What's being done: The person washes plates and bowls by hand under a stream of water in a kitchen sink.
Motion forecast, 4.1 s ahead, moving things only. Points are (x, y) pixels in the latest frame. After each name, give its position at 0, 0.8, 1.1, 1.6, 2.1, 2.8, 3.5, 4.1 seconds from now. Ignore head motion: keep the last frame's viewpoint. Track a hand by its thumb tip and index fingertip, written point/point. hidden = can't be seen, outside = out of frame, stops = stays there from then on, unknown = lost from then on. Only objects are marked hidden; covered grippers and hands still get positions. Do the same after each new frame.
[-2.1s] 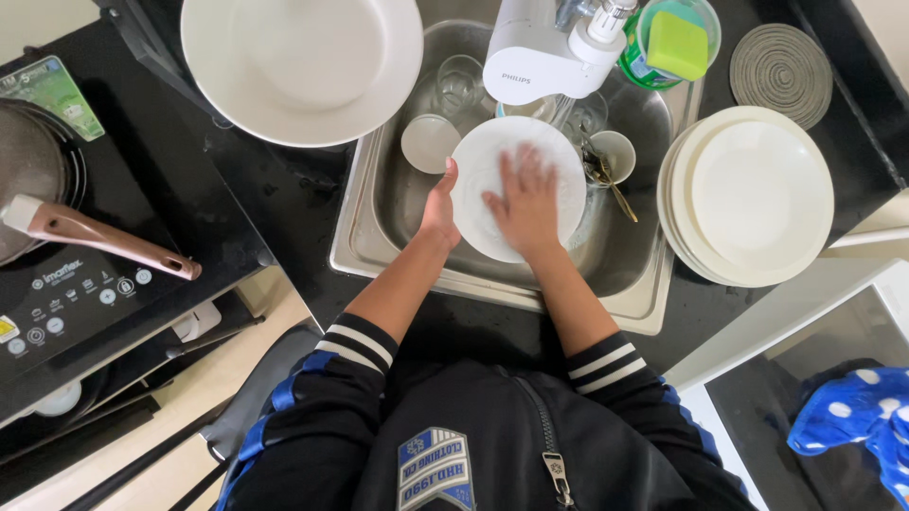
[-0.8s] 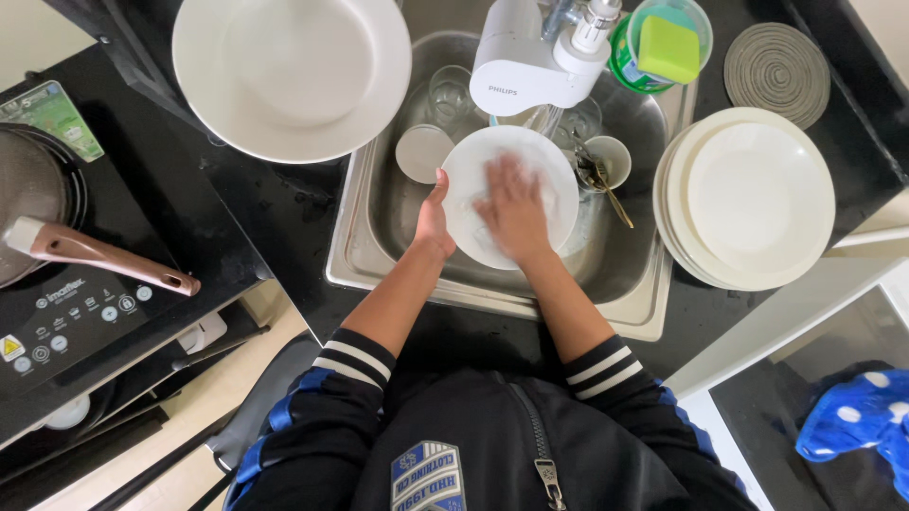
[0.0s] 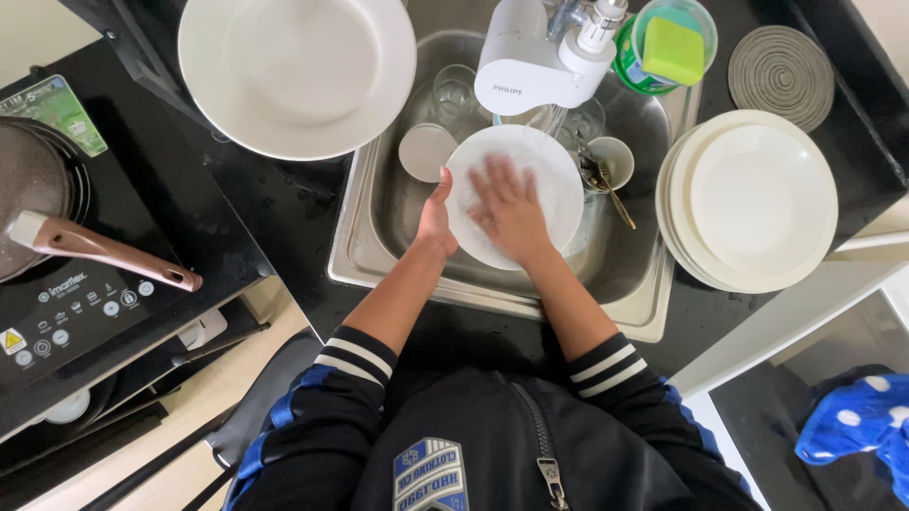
right hand: (462, 217)/(468, 172) (458, 222)/(458, 176) (459, 225)/(456, 182) (477, 201)/(487, 161) (478, 212)/(482, 169) (472, 205)/(494, 159) (457, 214)/(461, 166) (456, 214)/(460, 168)

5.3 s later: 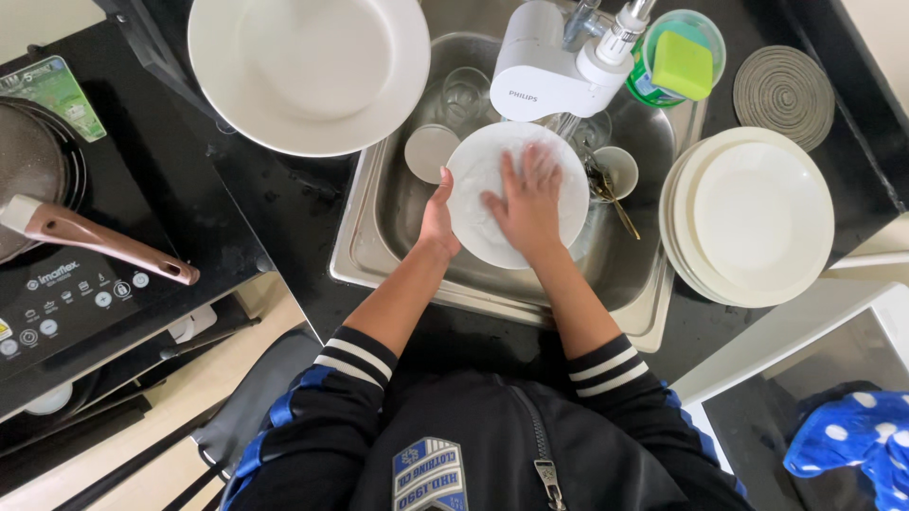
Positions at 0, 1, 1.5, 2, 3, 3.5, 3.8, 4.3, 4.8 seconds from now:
small white plate: (517, 194) (511, 187) (530, 191) (501, 225) (519, 177) (519, 179) (519, 180) stops
left hand: (445, 171)/(478, 182) (435, 172)/(465, 182) (460, 177)/(472, 180) (465, 181)/(490, 186) (453, 168)/(464, 158) (456, 169)/(467, 163) (455, 170)/(466, 162) (456, 168)/(465, 158) (460, 168)/(473, 158)
right hand: (477, 199)/(501, 152) (535, 199)/(556, 159) (576, 187)/(599, 154) (545, 252)/(529, 240) (481, 202)/(496, 152) (515, 157)/(557, 125) (518, 165)/(545, 124) (498, 193)/(516, 147) (487, 171)/(507, 127)

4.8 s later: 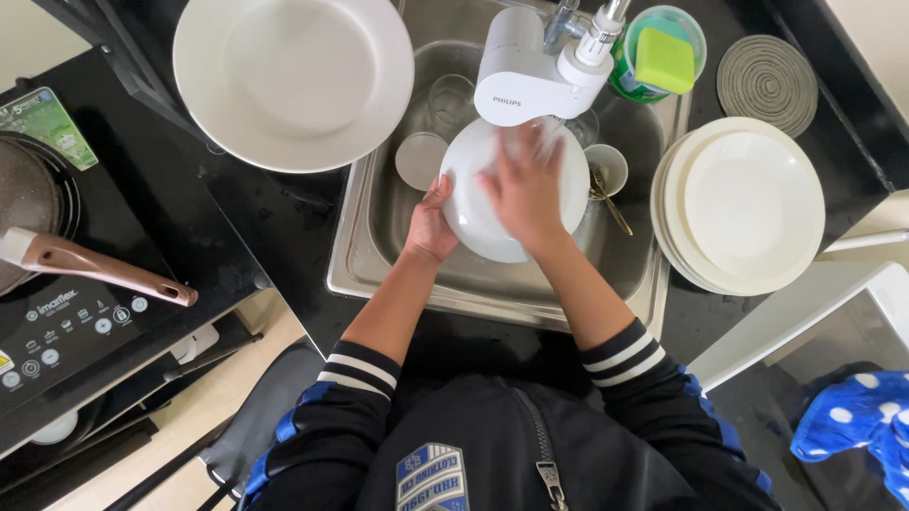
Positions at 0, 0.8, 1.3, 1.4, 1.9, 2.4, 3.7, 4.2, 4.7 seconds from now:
small white plate: (514, 187) (512, 186) (511, 184) (512, 185) (511, 186) (510, 186) (511, 186) (520, 193) (521, 210)
left hand: (449, 176)/(461, 165) (450, 179)/(460, 169) (445, 176)/(457, 167) (446, 178)/(458, 169) (446, 175)/(457, 164) (448, 177)/(459, 166) (447, 176)/(457, 163) (446, 177)/(458, 170) (445, 168)/(473, 180)
right hand: (476, 177)/(493, 133) (504, 172)/(523, 130) (475, 216)/(472, 173) (498, 190)/(506, 147) (481, 206)/(485, 163) (506, 177)/(535, 134) (522, 175)/(540, 133) (556, 198)/(574, 173) (528, 264)/(555, 261)

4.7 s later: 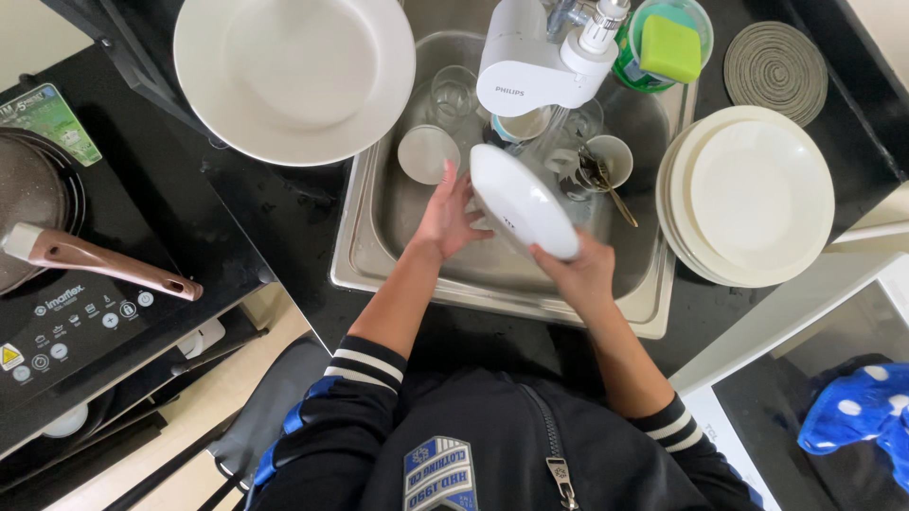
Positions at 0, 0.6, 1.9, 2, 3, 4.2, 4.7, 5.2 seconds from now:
small white plate: (523, 203) (513, 185) stops
left hand: (446, 161)/(475, 173) (457, 206)/(477, 189) (438, 171)/(472, 169) stops
right hand: (530, 257)/(557, 254) (544, 246)/(534, 199) (473, 217)/(470, 166) (485, 190)/(505, 142) (465, 210)/(464, 161) (472, 183)/(485, 133) (469, 209)/(472, 159) (465, 213)/(469, 161)

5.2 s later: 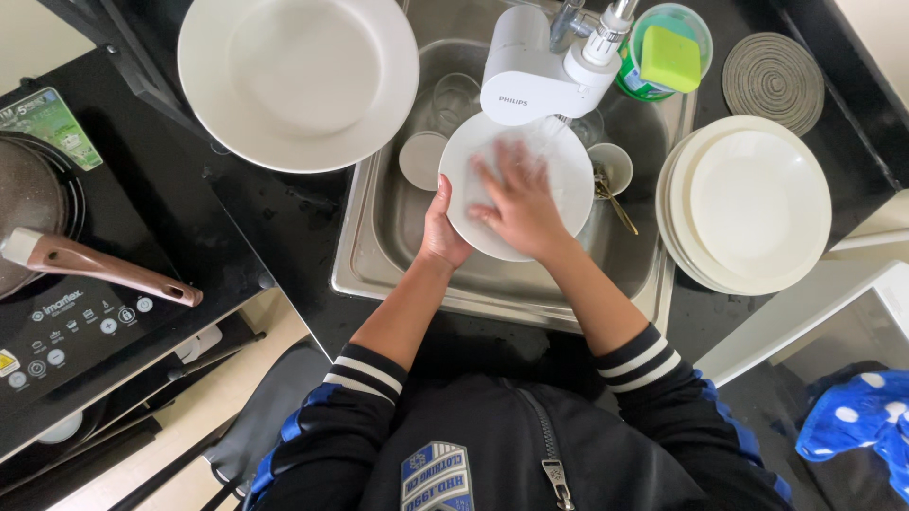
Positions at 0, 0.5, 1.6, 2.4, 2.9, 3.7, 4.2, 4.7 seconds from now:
right hand: (469, 218)/(473, 167) (474, 205)/(487, 156) (488, 193)/(514, 148) (476, 199)/(489, 153) (459, 218)/(458, 171) (469, 219)/(475, 171) (489, 201)/(512, 153) (486, 199)/(505, 153)

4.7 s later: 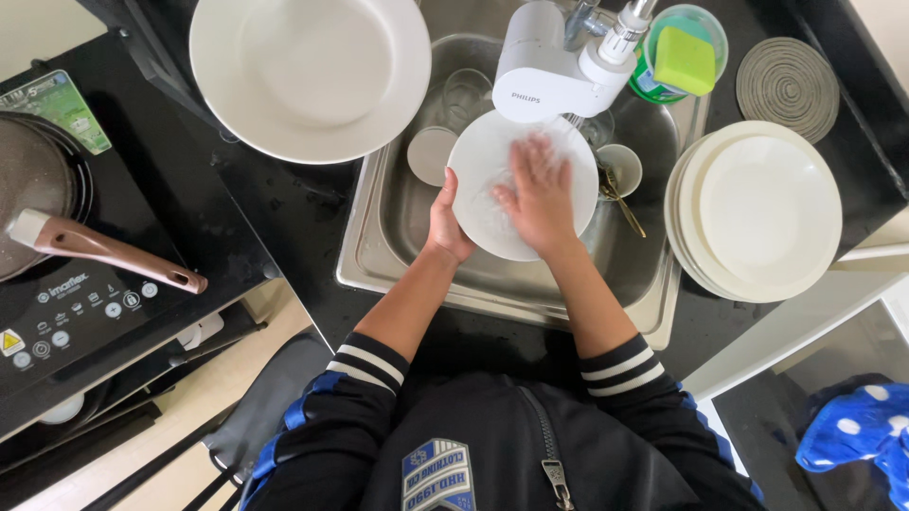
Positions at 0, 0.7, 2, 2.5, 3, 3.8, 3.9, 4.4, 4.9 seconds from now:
right hand: (494, 195)/(514, 149) (473, 209)/(481, 159) (489, 191)/(512, 142) (488, 192)/(498, 147) (471, 212)/(468, 162) (476, 222)/(478, 172) (493, 203)/(500, 156) (483, 222)/(487, 171) (472, 226)/(478, 176)

